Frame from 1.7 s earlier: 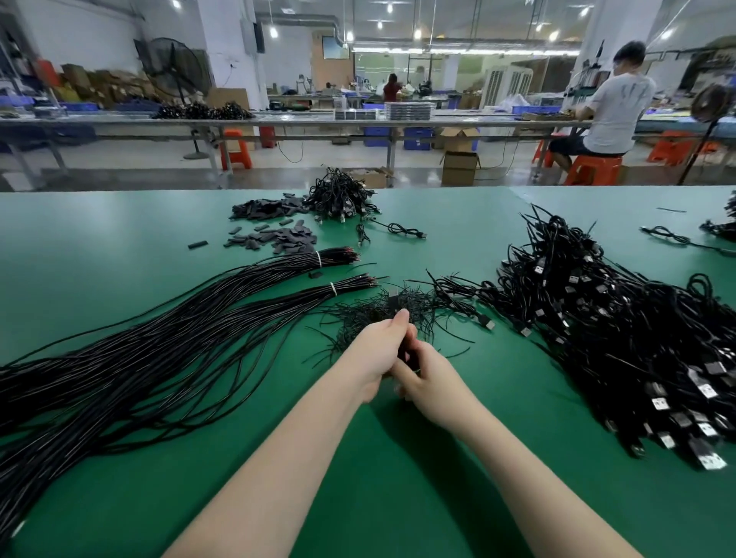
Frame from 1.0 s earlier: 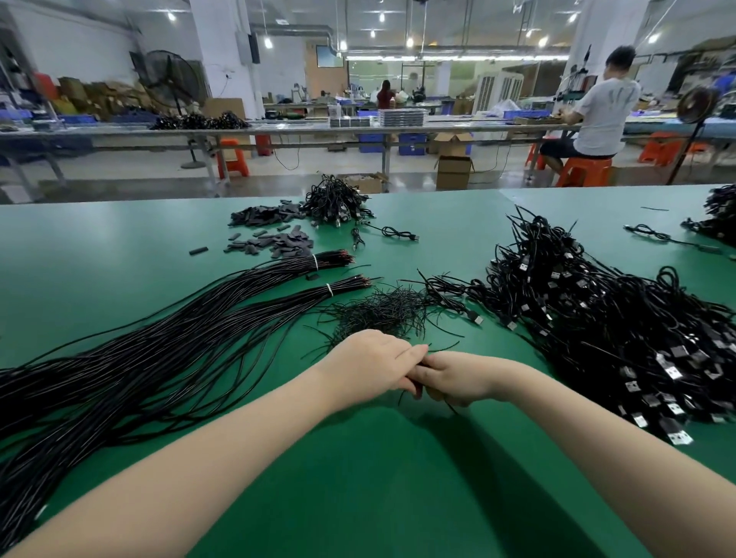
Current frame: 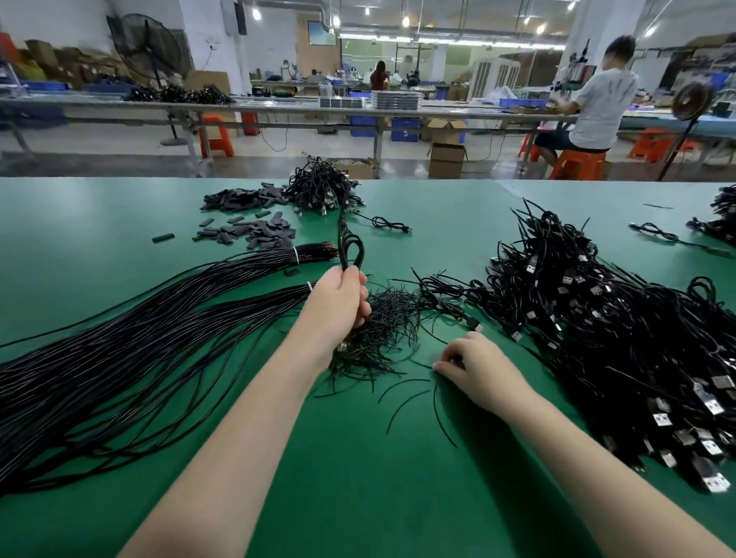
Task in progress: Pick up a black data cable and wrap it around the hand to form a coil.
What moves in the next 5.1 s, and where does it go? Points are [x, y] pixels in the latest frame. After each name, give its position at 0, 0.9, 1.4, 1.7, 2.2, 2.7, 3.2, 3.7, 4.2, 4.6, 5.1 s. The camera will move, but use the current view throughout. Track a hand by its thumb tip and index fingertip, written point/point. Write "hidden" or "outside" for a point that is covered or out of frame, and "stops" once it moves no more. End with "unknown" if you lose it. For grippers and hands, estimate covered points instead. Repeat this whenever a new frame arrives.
black USB data cable: [348, 274] [391, 308] [425, 400] [384, 365] [369, 351] [374, 356] [372, 358] [375, 352] [365, 352] [369, 354] [371, 362]
thin black twist tie: [425, 365] [385, 296] [423, 382] [394, 357] [371, 355] [375, 360] [373, 360] [375, 360] [371, 365] stops
left hand: [351, 265]/[365, 280] [379, 307]/[375, 317] [421, 399]/[401, 415] [389, 345]/[394, 366] [363, 349]/[368, 345] [368, 350]/[376, 343] [366, 350]/[371, 361] [367, 351]/[373, 342] [369, 343]/[370, 369] [372, 349]/[372, 372] [373, 351]/[384, 363]
right hand: [430, 360]/[439, 362] [383, 299]/[385, 290] [417, 387]/[429, 385] [392, 354]/[403, 361] [374, 358]/[370, 361] [376, 363]/[378, 356] [375, 362]/[378, 362] [375, 362]/[379, 368] [369, 369]/[374, 372] [374, 368]/[376, 378] [372, 371]/[374, 369]

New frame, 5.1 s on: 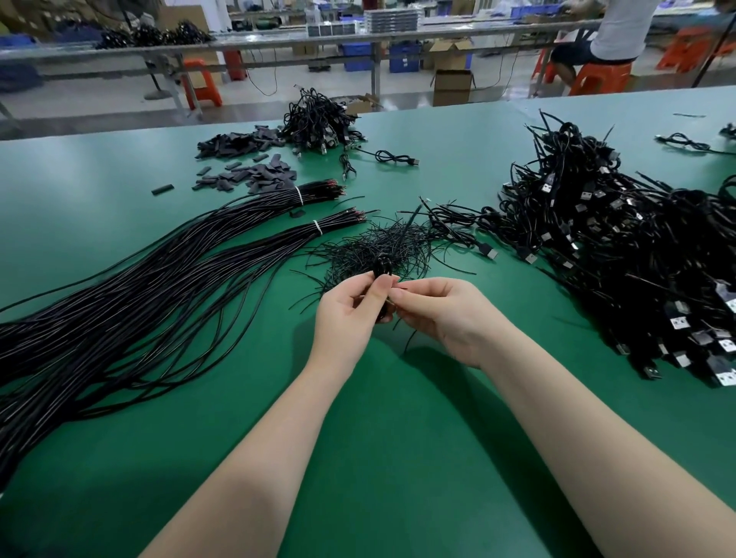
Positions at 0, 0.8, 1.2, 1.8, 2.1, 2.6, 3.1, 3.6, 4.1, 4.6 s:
black USB data cable: [384, 288] [370, 305] [371, 292] [380, 296] [379, 295] [377, 292] [377, 293] [381, 293] [382, 292] [391, 294]
left hand: [386, 276]/[397, 288] [382, 275]/[387, 296] [373, 282]/[382, 281] [388, 289]/[392, 284] [385, 280]/[390, 287] [384, 285]/[393, 282] [383, 277]/[392, 284] [384, 281]/[389, 281] [384, 279]/[385, 274] [386, 277]/[405, 289]
right hand: [386, 295]/[388, 293] [408, 295]/[385, 294] [390, 282]/[385, 264] [388, 291]/[390, 298] [402, 287]/[390, 286] [384, 285]/[385, 291] [386, 288]/[387, 290] [390, 274]/[393, 295] [396, 283]/[397, 286] [400, 288]/[392, 286]

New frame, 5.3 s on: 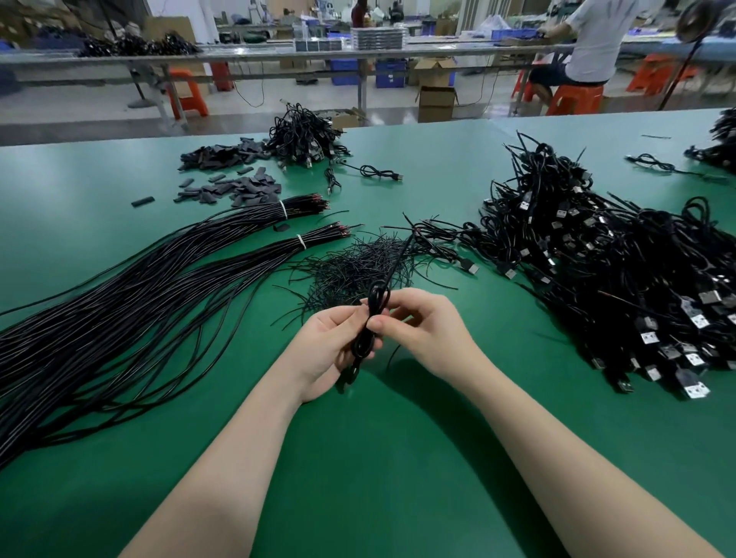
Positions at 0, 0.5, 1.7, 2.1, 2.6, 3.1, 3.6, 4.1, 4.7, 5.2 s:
black USB data cable: [370, 320] [695, 136] hidden hidden hidden hidden hidden hidden hidden hidden
black USB data cable: hidden hidden [204, 272] [179, 272] [151, 319] [245, 315] [457, 379] [357, 352] [372, 350] [406, 226]
left hand: [369, 309]/[390, 318] [359, 294]/[377, 290] [201, 256]/[201, 266] [184, 271]/[184, 264] [126, 340]/[146, 356] [125, 373]/[127, 373] [141, 204]/[156, 214] [321, 142]/[345, 160] [320, 160]/[368, 182] [387, 232]/[413, 271]
right hand: [366, 319]/[366, 306] [687, 128]/[663, 137] [452, 303]/[449, 296] [275, 312]/[261, 235] [450, 51]/[453, 83] [589, 68]/[557, 129] [587, 423]/[623, 473] [324, 241]/[348, 257] [320, 256]/[313, 290] [419, 192]/[419, 243]

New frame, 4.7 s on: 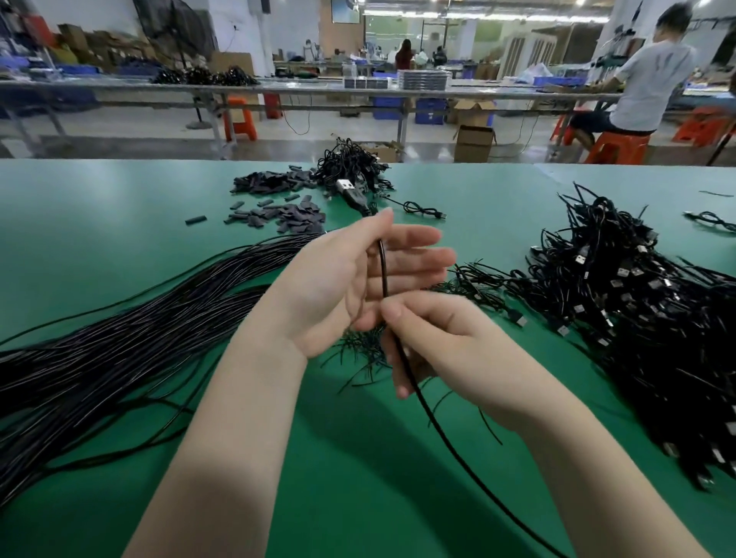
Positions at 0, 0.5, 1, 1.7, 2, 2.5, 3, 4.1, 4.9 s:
black USB data cable: [431, 416] [477, 285] [387, 296] [408, 319] [411, 257] [402, 250] [422, 264] [463, 428] [380, 318]
left hand: [392, 211]/[441, 238] [454, 289]/[476, 330] [426, 243]/[431, 310] [449, 275]/[464, 337] [401, 207]/[449, 224] [391, 187]/[435, 215] [417, 207]/[438, 239] [422, 416]/[423, 430] [384, 316]/[382, 340]
right hand: [381, 306]/[369, 340] [497, 254]/[492, 306] [447, 310]/[481, 347] [464, 270]/[484, 318] [440, 275]/[417, 299] [410, 285]/[436, 342] [400, 281]/[409, 287] [447, 414]/[470, 448] [458, 346]/[465, 355]

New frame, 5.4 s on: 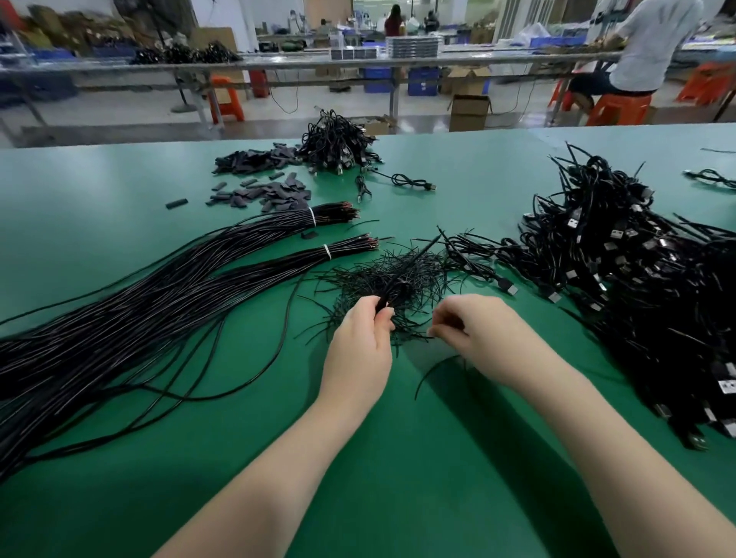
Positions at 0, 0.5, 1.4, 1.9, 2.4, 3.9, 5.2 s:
black USB data cable: [382, 305] [413, 324] [474, 374] [396, 316] [402, 321] [398, 330] [395, 329]
thin black twist tie: [423, 336] [414, 316] [474, 363] [403, 316] [403, 323] [400, 328] [401, 319]
left hand: [384, 306]/[386, 314] [413, 324]/[410, 331] [461, 369]/[450, 370] [386, 307]/[394, 304] [393, 308]/[401, 313] [404, 314]/[413, 322] [398, 311]/[406, 314]
right hand: [427, 325]/[430, 327] [420, 311]/[410, 310] [461, 362]/[474, 365] [406, 311]/[406, 324] [404, 323]/[399, 323] [434, 315]/[407, 322] [429, 309]/[415, 317]

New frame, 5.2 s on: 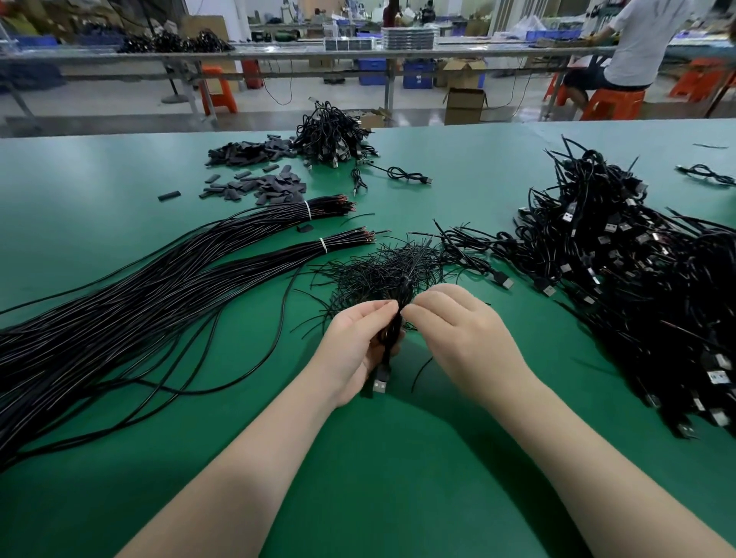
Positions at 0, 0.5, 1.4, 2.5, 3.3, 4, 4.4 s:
right hand: [427, 302]/[413, 310] [401, 308]/[404, 313] [408, 305]/[408, 315] [405, 298]/[404, 315] [412, 307]/[414, 315] [411, 307]/[400, 302] [394, 315]/[399, 289]

